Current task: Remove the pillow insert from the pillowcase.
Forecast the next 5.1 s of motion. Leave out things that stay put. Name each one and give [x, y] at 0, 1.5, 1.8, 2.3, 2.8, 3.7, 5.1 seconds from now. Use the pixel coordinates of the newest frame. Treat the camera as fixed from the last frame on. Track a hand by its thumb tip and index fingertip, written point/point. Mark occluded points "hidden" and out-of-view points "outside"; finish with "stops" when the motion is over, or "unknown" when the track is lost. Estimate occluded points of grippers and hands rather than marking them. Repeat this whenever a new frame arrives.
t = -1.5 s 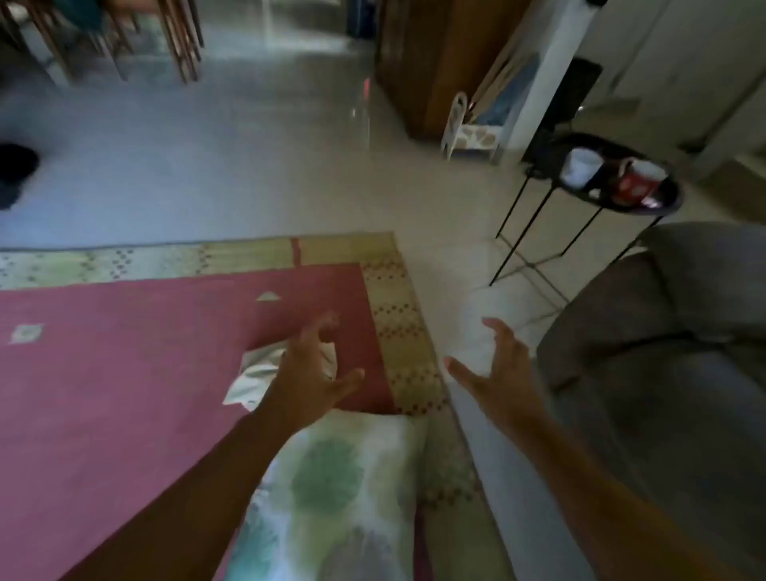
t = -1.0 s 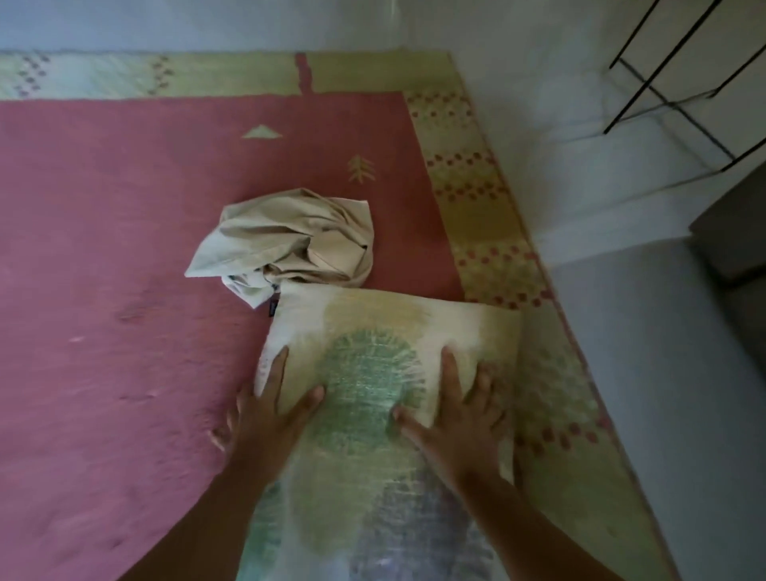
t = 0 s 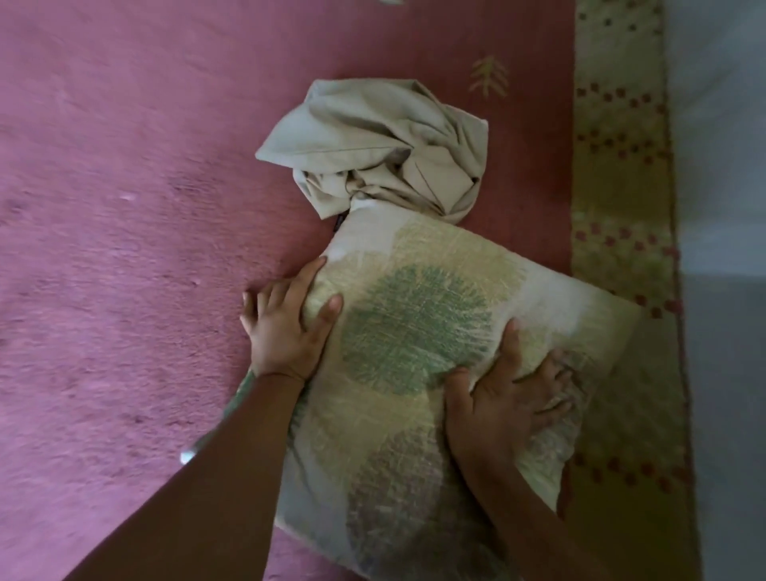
right hand: [461, 368]/[513, 322] outside unknown

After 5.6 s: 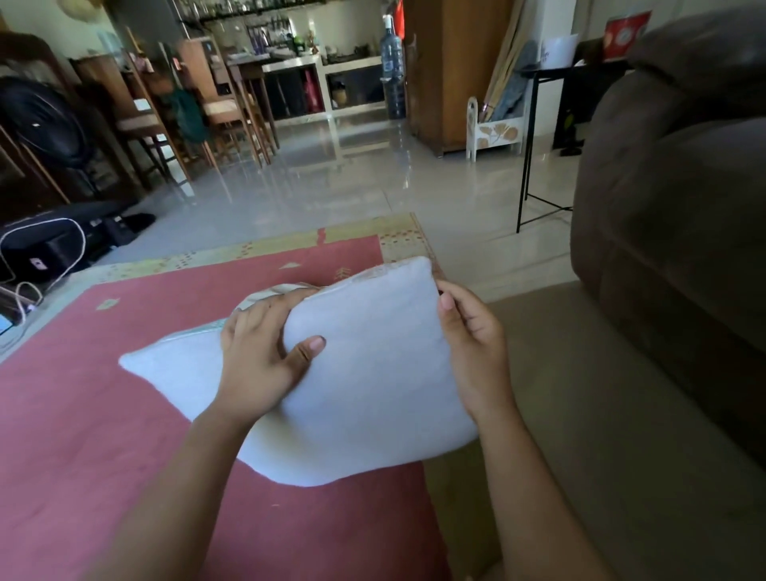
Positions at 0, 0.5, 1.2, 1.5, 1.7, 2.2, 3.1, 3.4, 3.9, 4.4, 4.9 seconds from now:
white pillowcase with green circle pattern: [341, 377] [335, 390] [307, 384] [292, 385] [293, 388] [319, 397] [360, 399] [278, 393] [271, 451] [268, 459] [358, 403]
left hand: [322, 334]/[312, 291] [387, 304]/[378, 286] [281, 298]/[267, 273] [254, 300]/[238, 271] [335, 316]/[325, 269] [174, 370]/[162, 365] [255, 410]/[277, 388] [103, 340]/[125, 318] [121, 337]/[123, 324] [182, 372]/[200, 336] [219, 402]/[235, 401]
right hand: [442, 293]/[428, 284] [436, 307]/[419, 309] [452, 353]/[444, 358] [441, 347]/[443, 346] [407, 328]/[412, 306] [428, 280]/[438, 279] [247, 276]/[226, 264] [380, 188]/[353, 174] [381, 327]/[371, 309] [202, 326]/[214, 303] [429, 251]/[429, 246]

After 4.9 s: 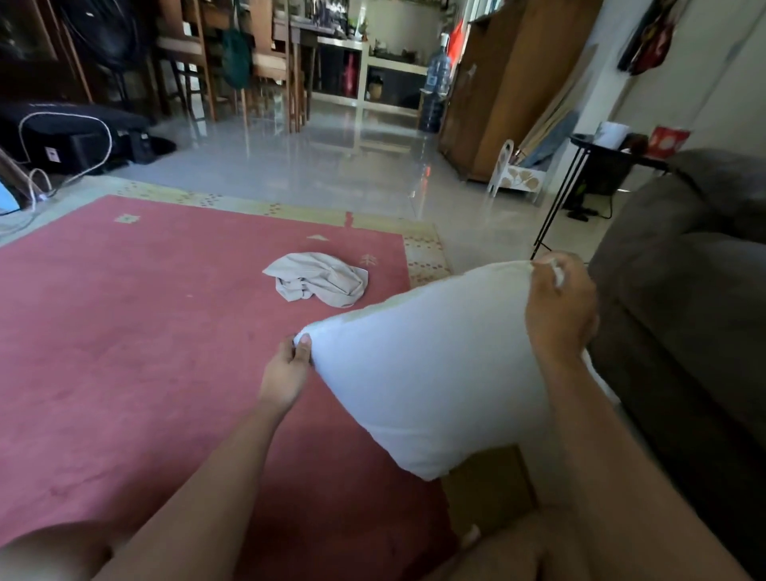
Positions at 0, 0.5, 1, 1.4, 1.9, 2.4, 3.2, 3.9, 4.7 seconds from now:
white pillowcase with green circle pattern: [443, 365] [483, 371] [449, 373] [454, 373] [466, 380] [453, 372] [448, 370] [470, 311] [414, 363]
left hand: [307, 337]/[309, 341] [346, 296]/[353, 310] [346, 276]/[346, 283] [348, 275]/[348, 287] [375, 318]/[364, 309] [372, 444]/[359, 429] [374, 299]/[354, 263] [322, 319]/[339, 319] [343, 284]/[331, 256]
right hand: [548, 266]/[542, 263] [645, 286]/[623, 288] [533, 317]/[535, 303] [605, 327]/[591, 324] [498, 317]/[505, 297] [375, 315]/[395, 282] [404, 307]/[410, 277] [586, 239]/[563, 234] [357, 310]/[362, 281]

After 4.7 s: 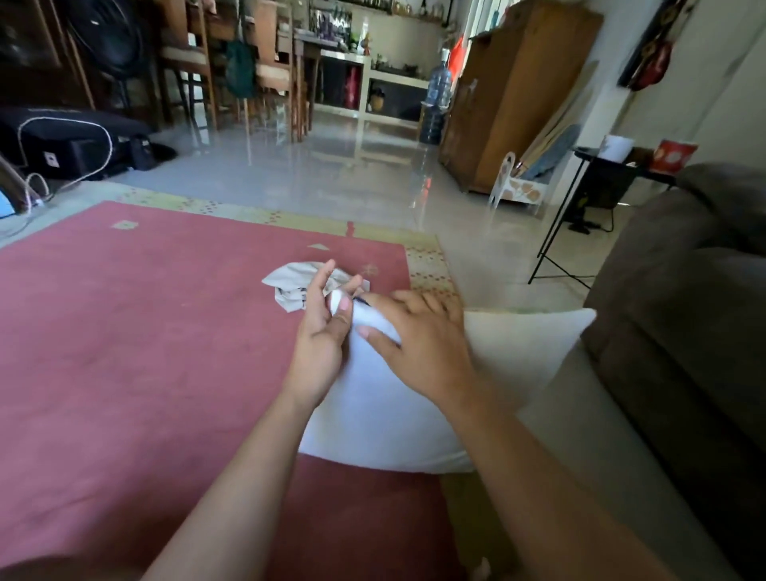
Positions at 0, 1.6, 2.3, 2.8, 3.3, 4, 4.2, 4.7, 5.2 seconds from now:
white pillowcase with green circle pattern: [425, 383] [503, 366] [454, 360] [455, 368] [447, 348] [460, 346] [464, 347] [470, 355] [468, 355]
left hand: [349, 298]/[337, 267] [405, 328]/[394, 323] unknown
right hand: [364, 325]/[369, 295] [666, 298]/[651, 307] [623, 339]/[604, 356] [615, 345]/[613, 335] [614, 337]/[579, 334] [598, 355]/[591, 360] [608, 353]/[582, 349] [620, 351]/[606, 354] [601, 354]/[603, 354]

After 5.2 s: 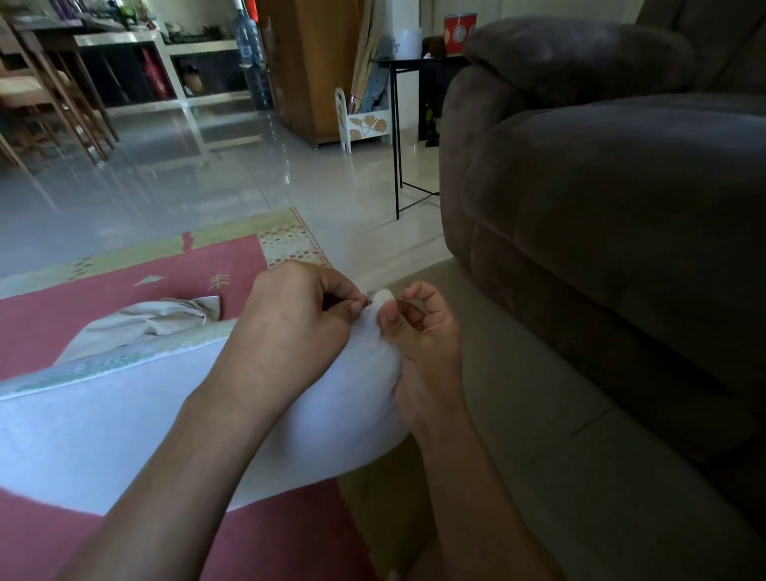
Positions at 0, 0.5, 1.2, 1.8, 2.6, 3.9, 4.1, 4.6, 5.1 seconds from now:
white pillowcase with green circle pattern: [191, 401] [164, 421] [159, 433] [174, 439] [174, 445] [222, 454] [233, 455] [238, 464] [235, 479]
left hand: [352, 301]/[368, 303] [359, 323]/[354, 313] [343, 303]/[338, 313] [360, 314]/[347, 340] [282, 348]/[263, 365] [285, 352]/[266, 354] [259, 355]/[263, 367] [280, 362]/[269, 376] [293, 380]/[259, 406]
right hand: [380, 305]/[393, 299] [370, 313]/[395, 315] [363, 305]/[363, 308] [381, 304]/[373, 328] [365, 314]/[369, 279] [324, 337]/[326, 340] [306, 347]/[312, 337] [306, 362]/[314, 350] [306, 369]/[316, 363]

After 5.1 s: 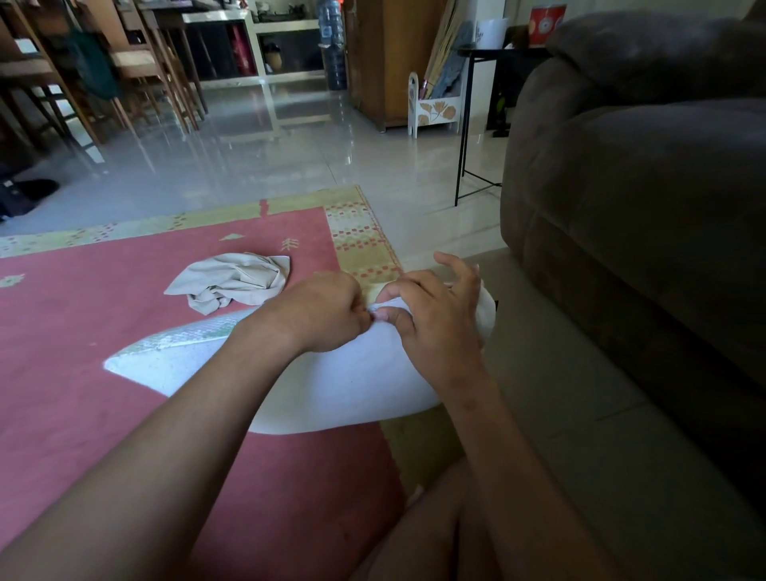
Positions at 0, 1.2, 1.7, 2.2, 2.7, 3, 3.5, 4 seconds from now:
white pillowcase with green circle pattern: [323, 371] [316, 350] [318, 363] [339, 368] [305, 358] [320, 363] [314, 365] [275, 382]
white pillow insert: hidden hidden [339, 295] [364, 302] [385, 297] [365, 294] [353, 294] [364, 304]
left hand: [370, 310]/[345, 322] [156, 321]/[152, 333] [293, 311]/[283, 298] [305, 302]/[306, 264] [384, 280]/[379, 278] [337, 264]/[329, 270] [346, 260]/[343, 252] [188, 313]/[172, 299]
right hand: [382, 302]/[387, 301] [388, 268]/[387, 266] [378, 290]/[396, 289] [428, 309]/[444, 268] [455, 300]/[439, 278] [436, 308]/[434, 287] [378, 300]/[380, 265] [262, 332]/[238, 313]

